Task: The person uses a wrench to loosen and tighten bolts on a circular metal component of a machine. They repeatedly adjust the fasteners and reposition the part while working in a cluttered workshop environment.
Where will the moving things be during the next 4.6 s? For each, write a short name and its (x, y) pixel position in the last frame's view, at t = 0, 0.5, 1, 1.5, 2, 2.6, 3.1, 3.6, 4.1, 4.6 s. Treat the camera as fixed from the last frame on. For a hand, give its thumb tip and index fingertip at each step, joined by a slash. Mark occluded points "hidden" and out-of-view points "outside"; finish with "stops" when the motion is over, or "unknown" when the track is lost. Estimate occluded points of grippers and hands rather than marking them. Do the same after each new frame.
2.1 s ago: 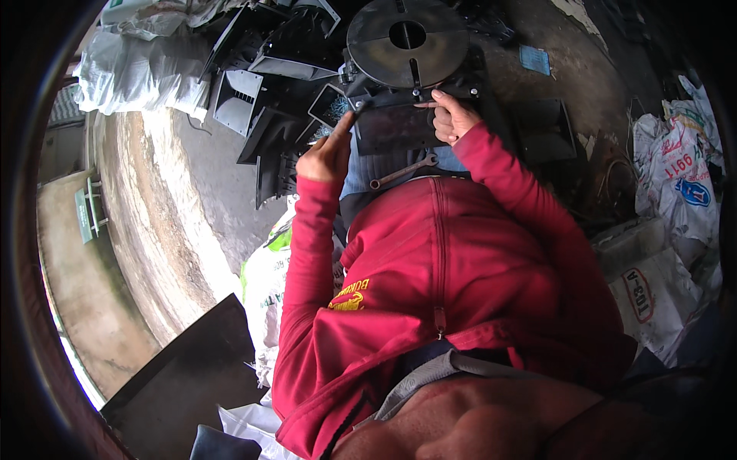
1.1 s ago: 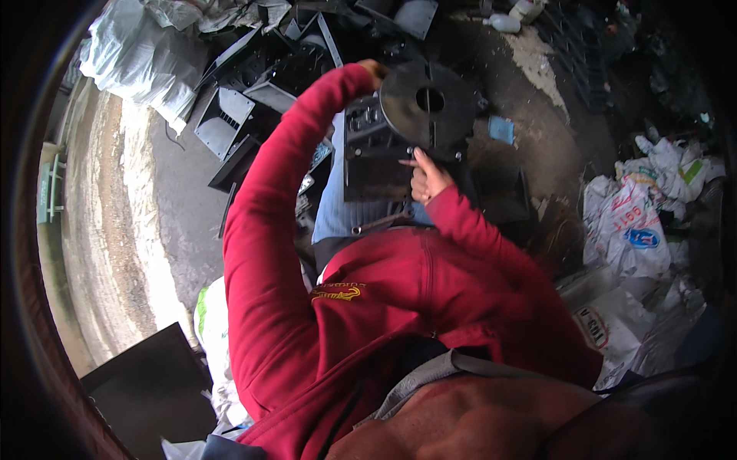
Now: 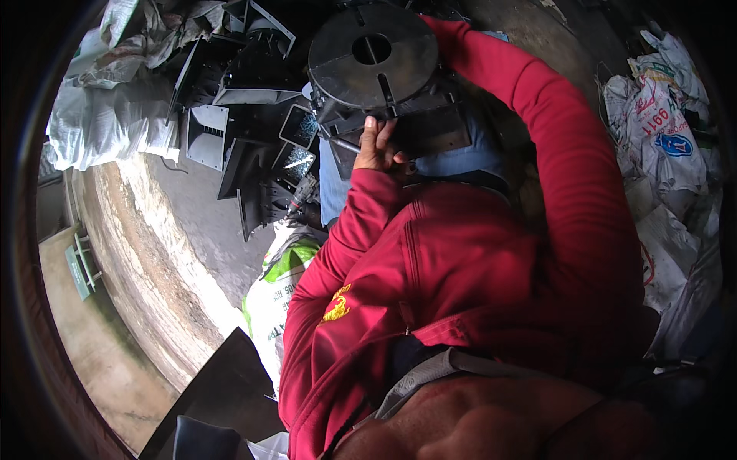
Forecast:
black metal machine assembly with round disc: (380, 78) (391, 79) (398, 87) (379, 88) (382, 90) (382, 90) (382, 90) (394, 87) stops
dark metal socket wrench: (341, 141) (294, 110) (315, 94) hidden hidden hidden hidden hidden hidden hidden
handful of silver bolts: hidden hidden hidden (451, 152) (411, 172) (402, 169) hidden hidden hidden hidden
single silver bolt: hidden hidden hidden hidden hidden (379, 162) (346, 159) (324, 153) (322, 151) (331, 131)
left hand: (363, 121)/(377, 124) (325, 147)/(294, 94) (334, 143)/(311, 90) (396, 180)/(397, 167) (396, 174)/(400, 154) (377, 170)/(372, 156) (346, 166)/(337, 155) (325, 161)/(316, 152) (321, 159)/(312, 150) (329, 140)/(319, 131)
right hand: (387, 62)/(377, 39) (458, 112)/(436, 43) (449, 111)/(439, 48) (456, 102)/(412, 124) (405, 115)/(364, 144) (382, 133)/(361, 148) (370, 148)/(362, 154) (351, 132)/(345, 139) (360, 120)/(341, 139) (359, 121)/(368, 136)

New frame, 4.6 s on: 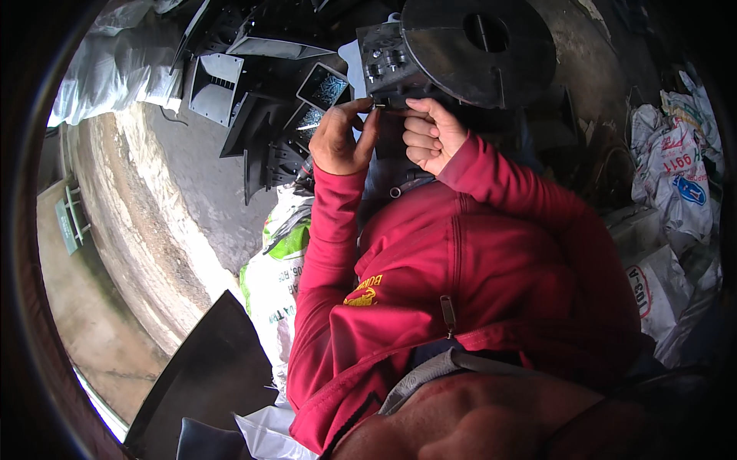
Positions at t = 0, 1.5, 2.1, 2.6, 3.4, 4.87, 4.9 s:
black metal machine assembly with round disc: (463, 71) (448, 67) (440, 68) (435, 64) (442, 67) (466, 68) (467, 69)
left hand: (374, 115)/(366, 104) (382, 107)/(379, 93) (377, 107)/(369, 97) (374, 109)/(366, 100) (380, 106)/(371, 95) (389, 106)/(384, 94) (388, 108)/(385, 95)

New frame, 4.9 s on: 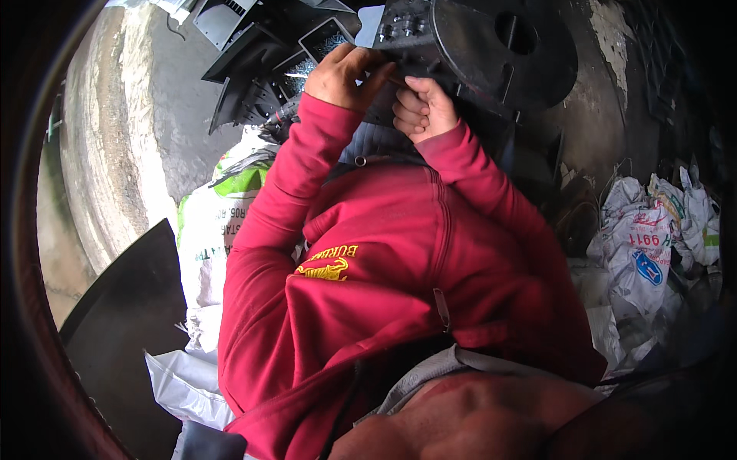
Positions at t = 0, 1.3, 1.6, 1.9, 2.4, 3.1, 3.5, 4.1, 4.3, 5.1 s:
black metal machine assembly with round disc: (478, 64) (472, 51) stops
silver combination wrench: (379, 159) (360, 160) (338, 129) (392, 116) (399, 109) (359, 91) (379, 110) (343, 93) (370, 110) (357, 106)
left hand: (385, 71)/(387, 58) (333, 171)/(328, 166) (337, 151)/(345, 147) (393, 118)/(402, 134) (402, 114)/(416, 124) (358, 99)/(363, 110) (378, 112)/(382, 127) (356, 90)/(354, 105) (374, 106)/(373, 121) (363, 95)/(358, 113)
right hand: (412, 79)/(416, 98) (410, 70)/(429, 99) (413, 67)/(418, 98) (415, 67)/(420, 101) (414, 70)/(411, 100) (413, 69)/(392, 85) (416, 71)/(399, 94) (416, 69)/(378, 76) stops

